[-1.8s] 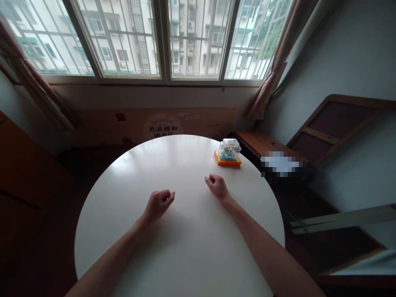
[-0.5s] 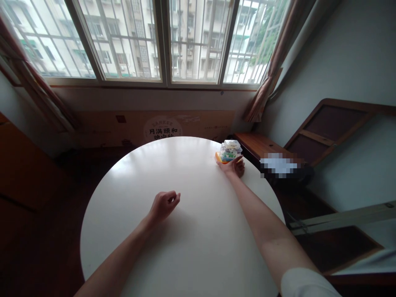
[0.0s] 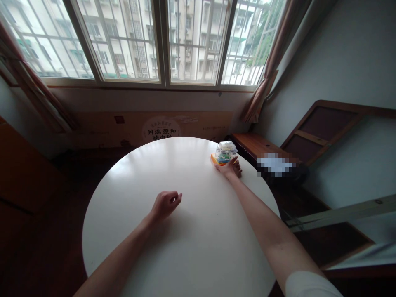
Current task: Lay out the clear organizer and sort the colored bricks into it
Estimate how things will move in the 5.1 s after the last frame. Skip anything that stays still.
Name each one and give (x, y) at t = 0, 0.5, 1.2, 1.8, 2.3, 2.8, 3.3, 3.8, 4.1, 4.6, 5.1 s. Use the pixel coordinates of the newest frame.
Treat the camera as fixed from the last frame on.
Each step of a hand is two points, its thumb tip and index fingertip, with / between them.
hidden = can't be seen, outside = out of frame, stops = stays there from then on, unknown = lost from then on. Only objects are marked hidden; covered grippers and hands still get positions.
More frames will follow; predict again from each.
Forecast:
orange plastic case: (219, 163) (206, 175) (206, 177) (202, 180) (201, 181) (198, 190) (206, 190) stops
small clear box for yellow bricks: (226, 146) (215, 158) (207, 158) (204, 159) (204, 160) (198, 165) (200, 166) (181, 190) (180, 191) (189, 198) (189, 197)
clear box for brown bricks: (226, 152) (213, 163) (207, 164) (204, 165) (203, 165) (198, 172) stops
clear box for green bricks: (225, 156) (212, 167) (206, 169) (203, 170) (202, 170) (196, 178) stops
clear box for blue bricks: (224, 160) (211, 172) (205, 173) (201, 174) (201, 175) (196, 183) stops
left hand: (180, 196)/(171, 205) (180, 195)/(172, 205) (180, 195)/(170, 205) (180, 197)/(172, 206) (180, 196)/(171, 206) (179, 195)/(170, 205) (178, 193)/(174, 200) (184, 198)/(182, 183) (184, 197)/(183, 186) (185, 209)/(182, 180) (185, 209)/(189, 190)
right hand: (215, 164)/(238, 156) (205, 177)/(226, 163) (206, 181)/(215, 167) (206, 183)/(216, 167) (206, 187)/(213, 167) (202, 189)/(209, 165) (197, 170)/(197, 160) (189, 197)/(182, 187) (189, 197)/(180, 190) (201, 184)/(198, 182) (200, 183)/(199, 177)

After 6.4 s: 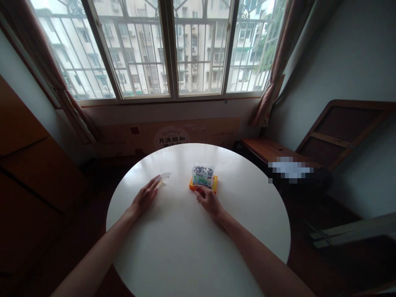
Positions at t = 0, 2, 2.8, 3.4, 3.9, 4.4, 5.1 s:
small clear box for yellow bricks: (163, 179) hidden (152, 174) stops
clear box for brown bricks: (203, 172) (203, 171) (189, 187) (185, 189) (193, 196) (186, 207) (150, 189)
right hand: (196, 192)/(194, 187) (206, 179)/(209, 166) (196, 192)/(193, 182) (194, 196)/(187, 190) (205, 182)/(205, 181) (200, 184)/(200, 184) (195, 190)/(193, 186)

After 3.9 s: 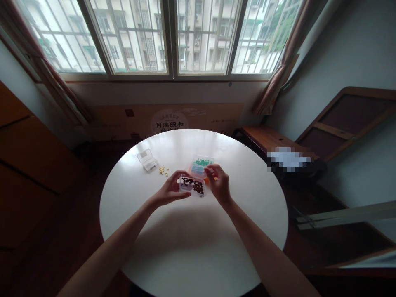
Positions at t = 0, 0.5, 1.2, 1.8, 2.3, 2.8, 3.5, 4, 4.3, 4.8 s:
clear box for brown bricks: (192, 184) (184, 195) (146, 175) (158, 171) (158, 170) (155, 152) (167, 152) stops
clear box for green bricks: (203, 164) (203, 164) (203, 164) (203, 164) (203, 164) (203, 164) (202, 165) (203, 166) (195, 173) (181, 179)
left hand: (189, 195)/(188, 175) (179, 206)/(182, 182) (145, 187)/(141, 169) (148, 183)/(158, 169) (148, 179)/(163, 172) (156, 162)/(153, 147) (172, 157)/(168, 154) (182, 164)/(179, 154) (187, 185)/(181, 161) (185, 186)/(179, 170)
right hand: (205, 170)/(205, 169) (200, 172)/(199, 171) (195, 178)/(192, 173) (194, 179)/(192, 175) (195, 179)/(192, 174) (196, 177)/(193, 172) (203, 172)/(204, 160) (204, 169)/(207, 164) (196, 180)/(199, 170) (191, 186)/(182, 180)

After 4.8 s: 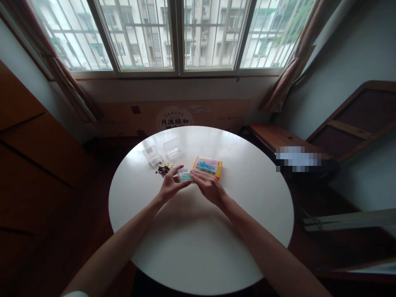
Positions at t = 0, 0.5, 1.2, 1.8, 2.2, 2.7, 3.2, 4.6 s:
clear box for green bricks: (186, 176) (191, 180) (169, 188) (151, 178) (162, 178) (169, 176) (169, 176) (187, 153)
left hand: (190, 183)/(184, 167) (193, 189)/(184, 165) (170, 198)/(170, 177) (154, 187)/(156, 169) (159, 188)/(165, 172) (158, 187)/(169, 181) (153, 183)/(165, 178) (191, 160)/(186, 150)
right hand: (196, 182)/(187, 177) (202, 177)/(196, 173) (197, 176)/(196, 167) (185, 196)/(179, 185) (177, 215)/(170, 192) (176, 216)/(171, 192) (176, 215)/(171, 193) (208, 170)/(208, 161)

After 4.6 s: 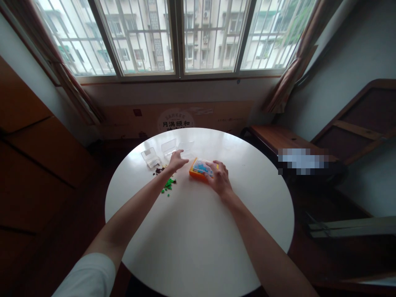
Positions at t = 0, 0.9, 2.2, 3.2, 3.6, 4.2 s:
clear box for blue bricks: (203, 168) (182, 182) (189, 186) (139, 175) (147, 175) (156, 175)
left hand: (188, 161)/(184, 152) (184, 188)/(183, 174) (186, 200)/(179, 174) (142, 184)/(137, 167) (151, 183)/(153, 169) (149, 183)/(163, 176)
right hand: (204, 172)/(206, 163) (186, 189)/(181, 178) (197, 176)/(196, 171) (189, 184)/(188, 174) stops

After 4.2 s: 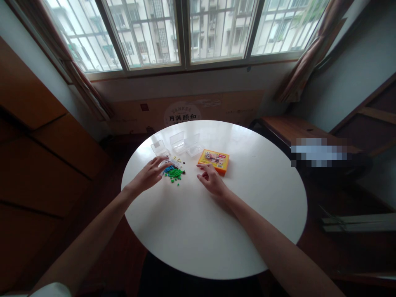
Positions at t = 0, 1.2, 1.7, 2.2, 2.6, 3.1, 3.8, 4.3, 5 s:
orange plastic case: (213, 161) (212, 160) (212, 161) (210, 162) (208, 168) (209, 171) (219, 172) (217, 164) (220, 153)
clear box for blue bricks: (166, 165) (153, 142) (136, 155) (144, 154) stops
left hand: (160, 172)/(173, 166) (159, 147)/(152, 144) (143, 160)/(134, 158) (151, 161)/(147, 158) (196, 184)/(198, 164) (203, 182)/(207, 162) (207, 191)/(210, 179) (207, 182)/(201, 179) (209, 183)/(209, 167)
right hand: (199, 175)/(197, 167) (213, 169)/(212, 155) (213, 170)/(213, 156) (207, 170)/(211, 157) (208, 179)/(208, 163) (212, 177)/(207, 166) (229, 156)/(237, 147) (229, 156)/(229, 156) (231, 149)/(229, 152)

